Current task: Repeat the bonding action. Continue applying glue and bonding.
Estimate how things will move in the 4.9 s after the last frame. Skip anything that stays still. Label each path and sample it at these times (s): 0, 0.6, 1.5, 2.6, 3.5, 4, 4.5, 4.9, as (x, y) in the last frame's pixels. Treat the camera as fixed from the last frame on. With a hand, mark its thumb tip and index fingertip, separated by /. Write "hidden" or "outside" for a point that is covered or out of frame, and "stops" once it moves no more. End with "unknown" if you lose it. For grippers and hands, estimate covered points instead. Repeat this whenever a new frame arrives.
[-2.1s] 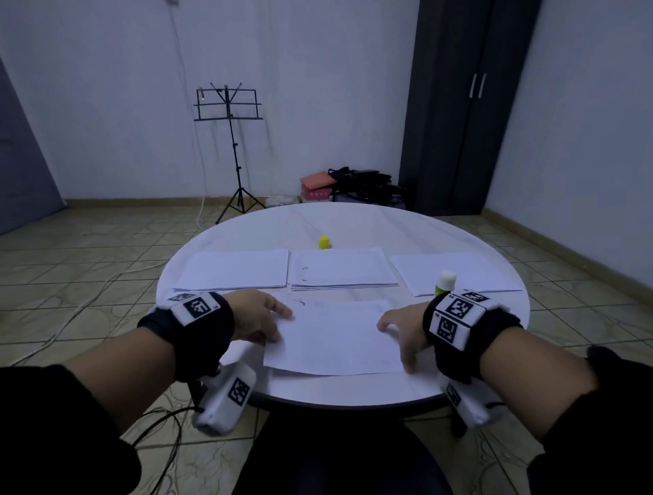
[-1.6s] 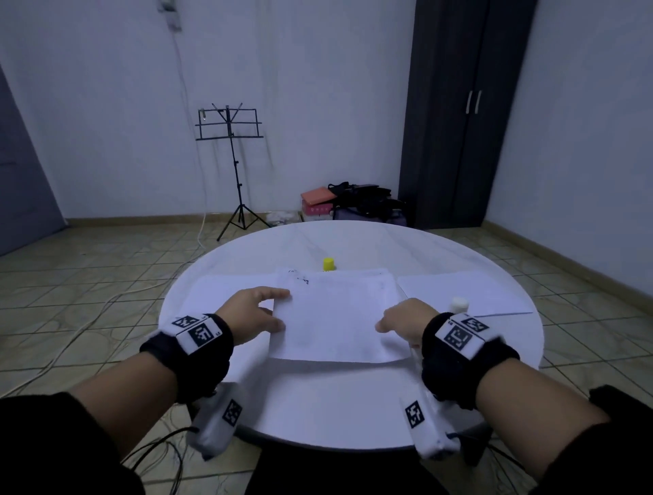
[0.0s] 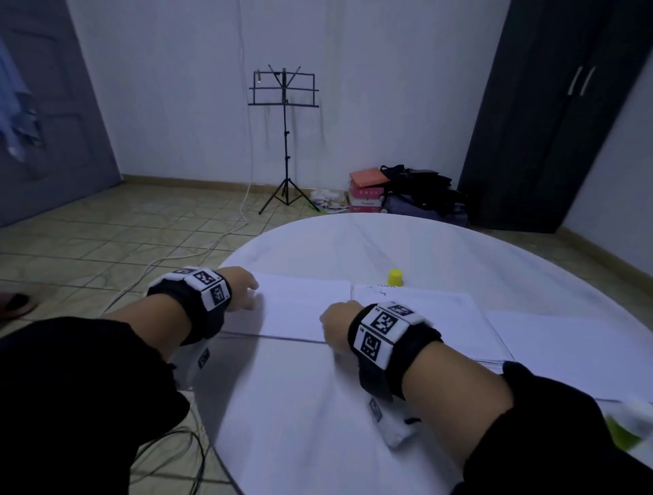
white paper sheet: (291, 307) (292, 308) (287, 300) (308, 314) (457, 449) (452, 444) stops
yellow glue stick: (626, 427) (626, 427) (626, 427) (626, 427) (626, 427) (600, 434) (453, 363) (416, 372)
left hand: (257, 302)/(255, 281) (248, 317)/(255, 263) (240, 286)/(243, 292) (257, 307)/(258, 272) (381, 456)/(380, 389) (384, 456)/(384, 388) (395, 475)/(378, 417) outside/(376, 421)

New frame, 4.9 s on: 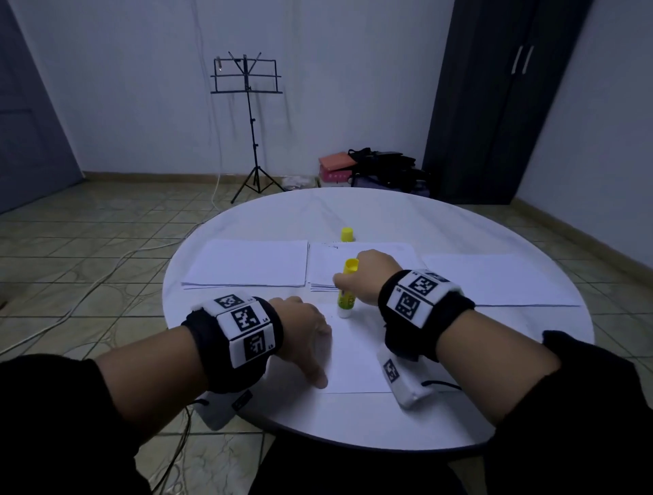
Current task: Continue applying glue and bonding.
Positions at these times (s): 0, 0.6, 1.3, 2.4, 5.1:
white paper sheet: (495, 279) (495, 279) (495, 279) (495, 279) (482, 280)
yellow glue stick: (348, 288) (410, 281) (397, 350) (494, 343) (514, 312)
left hand: (328, 388)/(325, 337) (322, 393)/(327, 316) (327, 394)/(345, 329) (321, 395)/(355, 332) (463, 275)/(463, 250)
right hand: (337, 276)/(357, 280) (401, 276)/(416, 286) (385, 345)/(398, 342) (482, 339)/(491, 338) (516, 294)/(515, 291)

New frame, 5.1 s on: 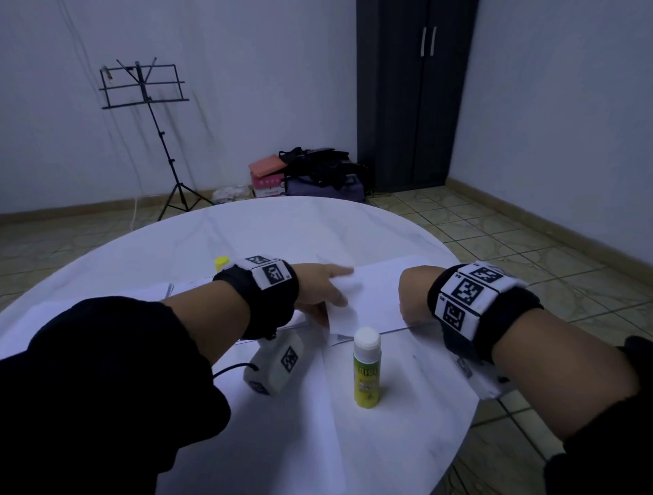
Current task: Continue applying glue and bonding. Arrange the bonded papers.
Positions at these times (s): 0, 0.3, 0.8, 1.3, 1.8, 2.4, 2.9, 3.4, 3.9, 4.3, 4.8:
white paper sheet: (375, 296) (373, 289) (372, 286) (356, 272) (257, 276) (201, 428) (209, 439) (216, 444) (217, 442) (220, 439) (222, 437)
left hand: (342, 300)/(347, 266) (332, 307)/(341, 298) (327, 307)/(337, 295) (305, 291)/(319, 269) (197, 318)/(207, 287) (116, 475)/(120, 450) (131, 488)/(133, 461) outside/(128, 474) outside/(133, 479) stops
right hand: (405, 313)/(407, 306) (399, 334)/(413, 321) (424, 291)/(417, 290) (434, 251)/(410, 236) (349, 279)/(359, 253) (309, 446)/(320, 448) (323, 465)/(329, 466) (340, 475)/(338, 459) (337, 473)/(338, 455) (337, 476)/(336, 457) (339, 479)/(335, 461)

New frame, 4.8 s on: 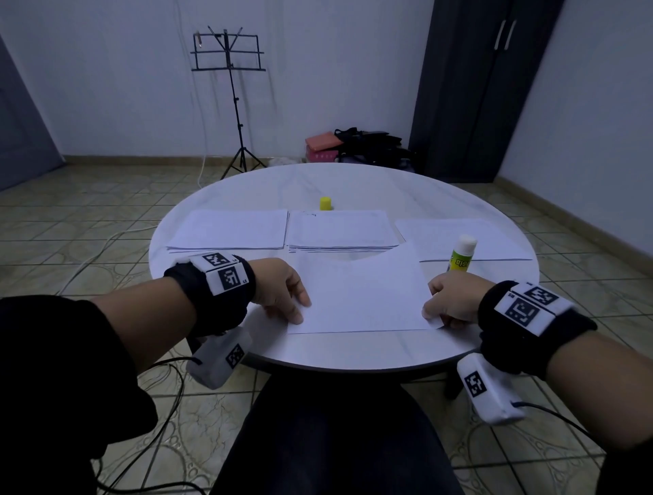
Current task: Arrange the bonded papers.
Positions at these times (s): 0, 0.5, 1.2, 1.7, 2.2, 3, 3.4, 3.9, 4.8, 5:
white paper sheet: (359, 291) (361, 293) (353, 301) (353, 301) (353, 301) (353, 301) (353, 301) (353, 301) (350, 303) (349, 307)
left hand: (302, 320)/(307, 303) (301, 319)/(309, 304) (301, 324)/(306, 293) (429, 323)/(420, 287) (288, 332)/(297, 269) (295, 329)/(292, 292) (289, 327)/(291, 282) (294, 334)/(294, 281) (287, 304)/(306, 274) (289, 305)/(302, 283)
right hand: (436, 323)/(437, 310) (430, 317)/(428, 301) (426, 312)/(418, 285) (423, 315)/(417, 296) (429, 310)/(416, 296) (304, 322)/(300, 284) (377, 321)/(363, 267) (432, 328)/(413, 291) (426, 330)/(412, 301) (425, 325)/(403, 290)

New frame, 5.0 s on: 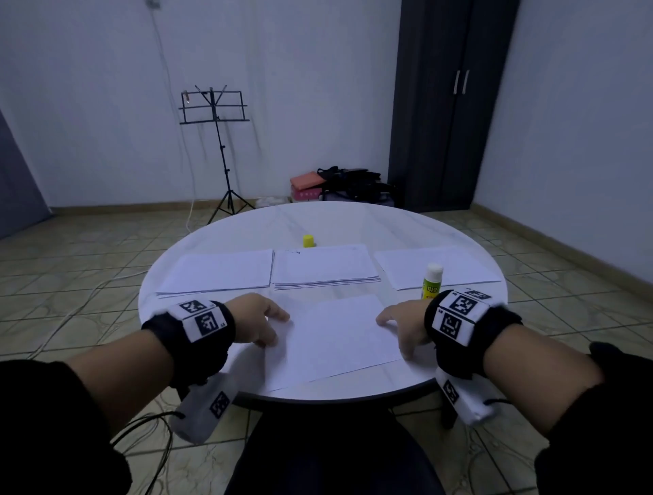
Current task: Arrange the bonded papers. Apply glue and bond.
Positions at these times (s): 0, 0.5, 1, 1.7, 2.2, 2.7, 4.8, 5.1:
white paper sheet: (333, 339) (328, 340) (324, 337) (315, 257) (316, 257) (325, 242) stops
left hand: (275, 341)/(288, 319) (277, 353)/(267, 285) (262, 335)/(281, 315) (276, 268)/(277, 245) (287, 276)/(284, 264) (304, 267)/(300, 257) (400, 262)/(402, 252) (404, 272)/(405, 264)
right hand: (404, 351)/(383, 319) (396, 353)/(388, 328) (385, 352)/(372, 321) (362, 253)/(359, 248) (368, 249)/(382, 248) (349, 275)/(352, 278) (453, 284)/(463, 281) (453, 290)/(456, 286)

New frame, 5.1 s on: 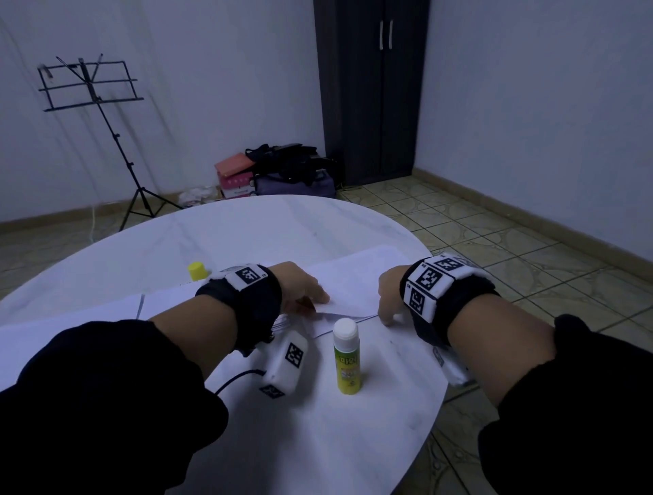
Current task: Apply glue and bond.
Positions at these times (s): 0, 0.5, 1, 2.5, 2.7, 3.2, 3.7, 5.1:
white paper sheet: (353, 283) (350, 276) (340, 279) (184, 457) stops
yellow glue stick: (347, 357) (347, 357) (347, 357) (212, 341) (123, 385) (92, 392) (244, 348) (241, 473)
left hand: (322, 304)/(322, 294) (320, 301)/(319, 294) (295, 295)/(300, 277) outside/(144, 433) outside/(145, 448) outside/(147, 435) outside/(129, 426) outside/(145, 406)
right hand: (387, 320)/(392, 309) (375, 300)/(382, 284) (396, 295)/(397, 283) (225, 343)/(248, 316) (158, 358)/(168, 354) (121, 361)/(144, 353) (251, 331)/(267, 321) (248, 446)/(267, 420)

